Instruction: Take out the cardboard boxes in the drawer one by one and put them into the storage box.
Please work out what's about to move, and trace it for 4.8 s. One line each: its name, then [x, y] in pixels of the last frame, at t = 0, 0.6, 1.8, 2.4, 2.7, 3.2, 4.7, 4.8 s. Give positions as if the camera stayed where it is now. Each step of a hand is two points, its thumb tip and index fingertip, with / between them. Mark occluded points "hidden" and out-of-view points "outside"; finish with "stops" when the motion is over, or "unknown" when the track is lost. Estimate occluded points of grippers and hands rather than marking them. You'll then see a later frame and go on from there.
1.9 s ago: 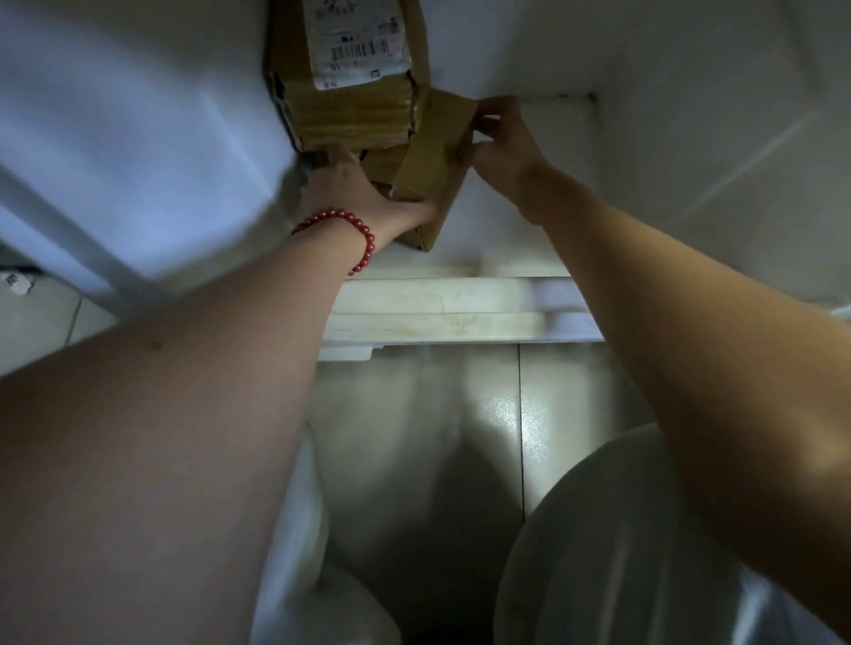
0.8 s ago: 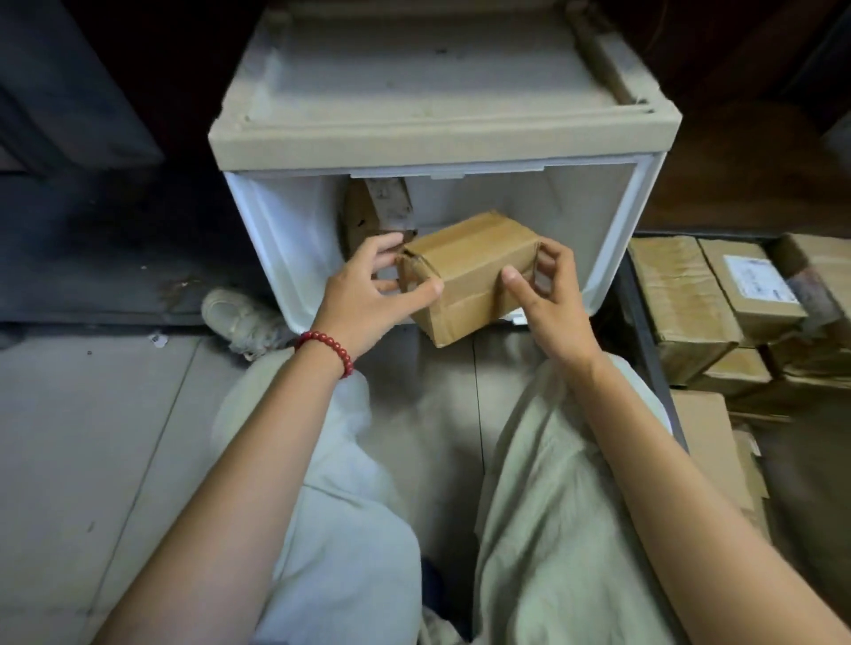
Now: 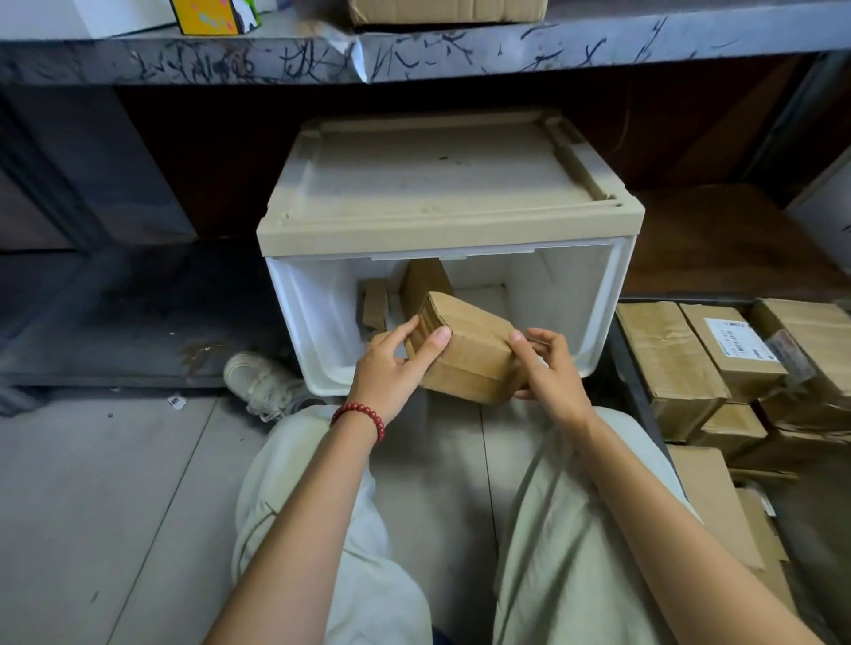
cardboard box with check-marked white label: [465, 348] [476, 339] [815, 449] [745, 475] [742, 471] [749, 509] stops
left hand: [441, 328]/[421, 312] [448, 327]/[439, 333] [787, 403]/[757, 382] [709, 423]/[701, 384] [698, 419]/[668, 371] [604, 363]/[576, 329] [414, 322]/[400, 304] [416, 317]/[399, 299]
right hand: [515, 332]/[530, 325] [506, 335]/[531, 318] [828, 435]/[814, 415] [739, 436]/[732, 434] [734, 429]/[741, 425] [685, 394]/[706, 372] [440, 328]/[459, 304] [438, 325]/[457, 300]

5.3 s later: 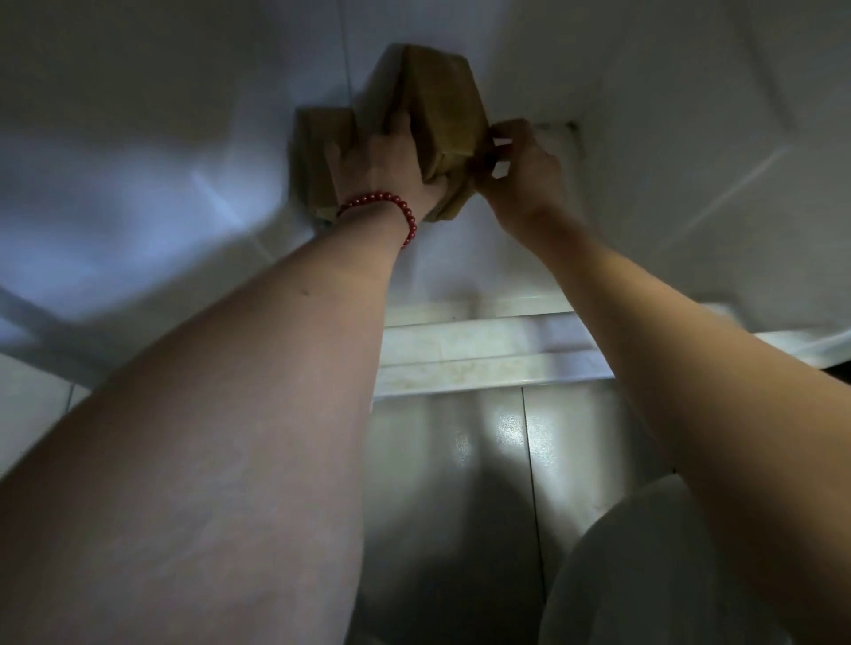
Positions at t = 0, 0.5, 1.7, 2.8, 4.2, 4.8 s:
worn taped cardboard box with handwritten numbers: [441, 122] [434, 134] outside outside hidden hidden
left hand: [453, 170]/[406, 125] [458, 193]/[391, 101] unknown
right hand: [471, 157]/[491, 130] [456, 218]/[472, 162] outside outside/[757, 488] unknown

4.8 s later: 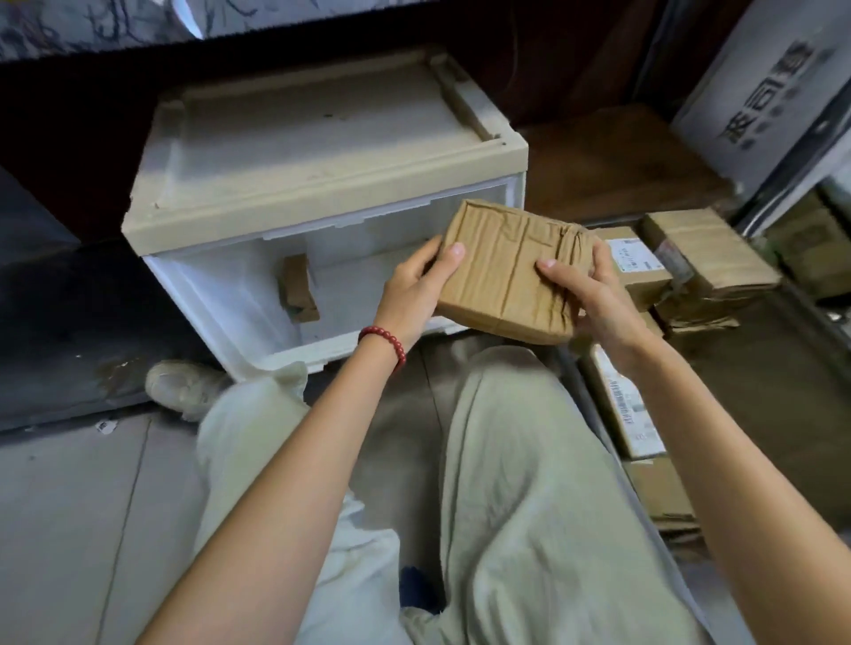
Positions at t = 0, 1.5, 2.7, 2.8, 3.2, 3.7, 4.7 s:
worn taped cardboard box with handwritten numbers: [513, 271] [780, 427] [682, 484] [682, 490] [688, 506] stops
left hand: [461, 242]/[467, 237] [688, 397]/[681, 352] [687, 393]/[676, 348] [689, 393]/[678, 348] [683, 398]/[674, 339] [583, 311]/[563, 275] [330, 320]/[302, 288]
right hand: [540, 266]/[560, 233] [767, 413]/[813, 424] [674, 432]/[672, 446] [674, 438]/[676, 460] [683, 436]/[683, 454] [702, 324]/[723, 307] [382, 306]/[403, 284]

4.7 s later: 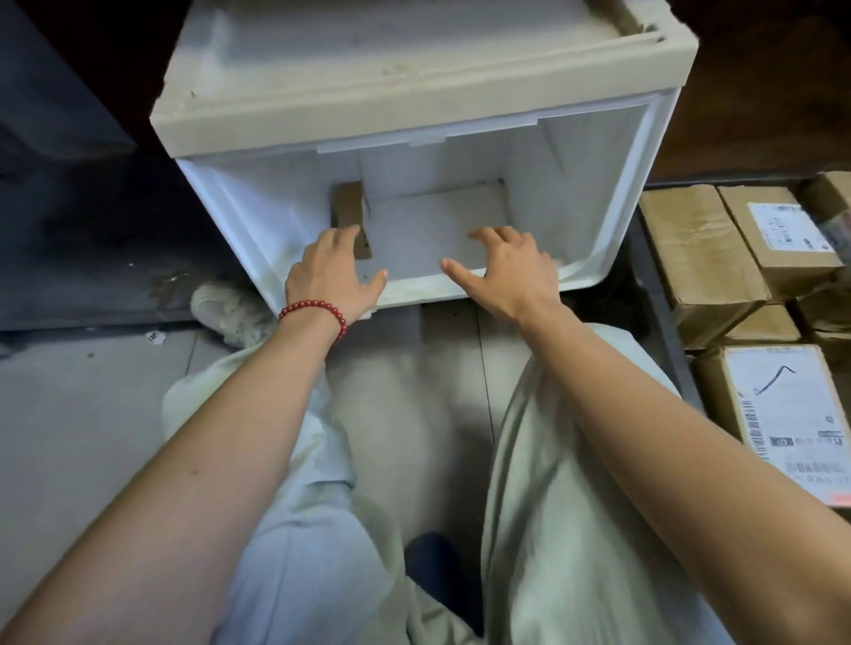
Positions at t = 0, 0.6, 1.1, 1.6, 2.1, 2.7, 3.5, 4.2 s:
small cardboard box with green logo: [351, 217] [350, 213] [365, 211] [398, 209] [442, 304] [449, 279] [446, 275] [714, 271]
left hand: [383, 266]/[354, 223] [373, 249]/[352, 227] [368, 229]/[355, 205] [385, 232]/[374, 196] [416, 320]/[405, 282] [375, 280]/[391, 265] [447, 279]/[387, 217] [695, 304]/[667, 168]
right hand: [446, 257]/[474, 231] [408, 225]/[427, 200] [400, 240]/[419, 214] [427, 239]/[449, 198] [475, 324]/[511, 250] [465, 328]/[498, 247] [494, 252]/[511, 251] [780, 262]/[791, 238]

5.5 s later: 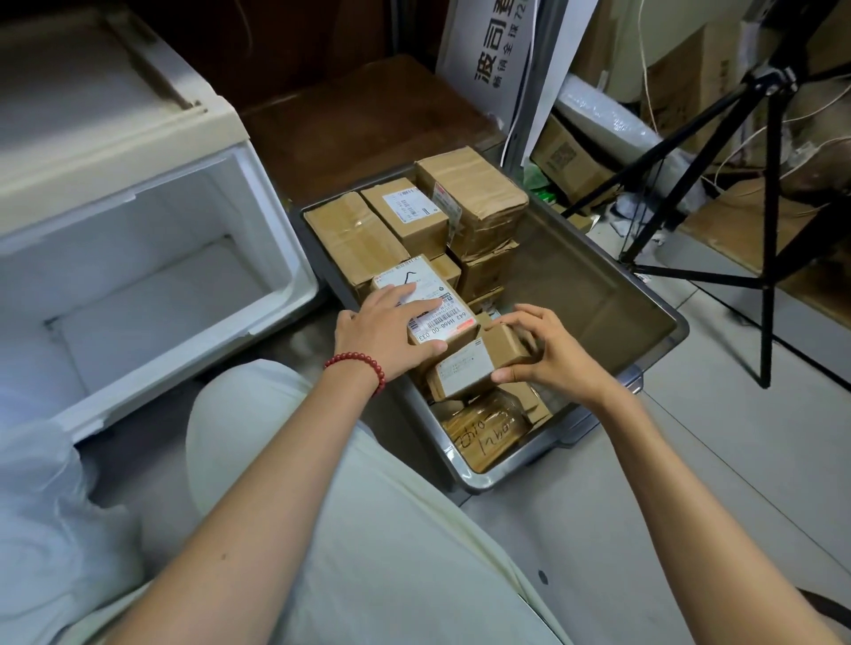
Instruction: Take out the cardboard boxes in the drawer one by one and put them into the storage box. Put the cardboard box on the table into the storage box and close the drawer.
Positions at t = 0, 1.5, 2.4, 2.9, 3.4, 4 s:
small cardboard box with green logo: [476, 363] [447, 396] hidden hidden hidden hidden
left hand: [444, 339]/[437, 291] [430, 319]/[410, 287] outside unknown
right hand: [490, 374]/[488, 324] [484, 345]/[511, 315] outside outside outside unknown

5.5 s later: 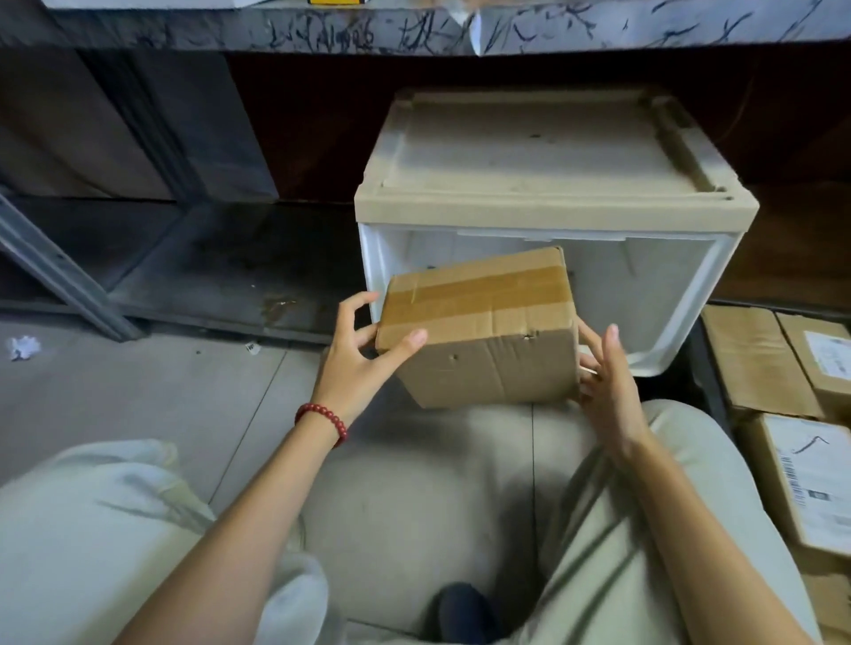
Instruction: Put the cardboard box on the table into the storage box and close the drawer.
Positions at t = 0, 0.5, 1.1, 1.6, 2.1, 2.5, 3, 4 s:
large cardboard box with brown tape: [481, 328] [483, 350] [471, 368] [464, 358] [600, 299] outside outside outside
left hand: [424, 335]/[383, 294] [418, 403]/[395, 341] [393, 350]/[402, 356] [406, 354]/[393, 322] [534, 334]/[492, 250] outside outside outside
right hand: [599, 320]/[558, 311] [594, 324]/[553, 335] [554, 349]/[554, 318] [548, 352]/[545, 341] [676, 334]/[711, 281] outside outside outside

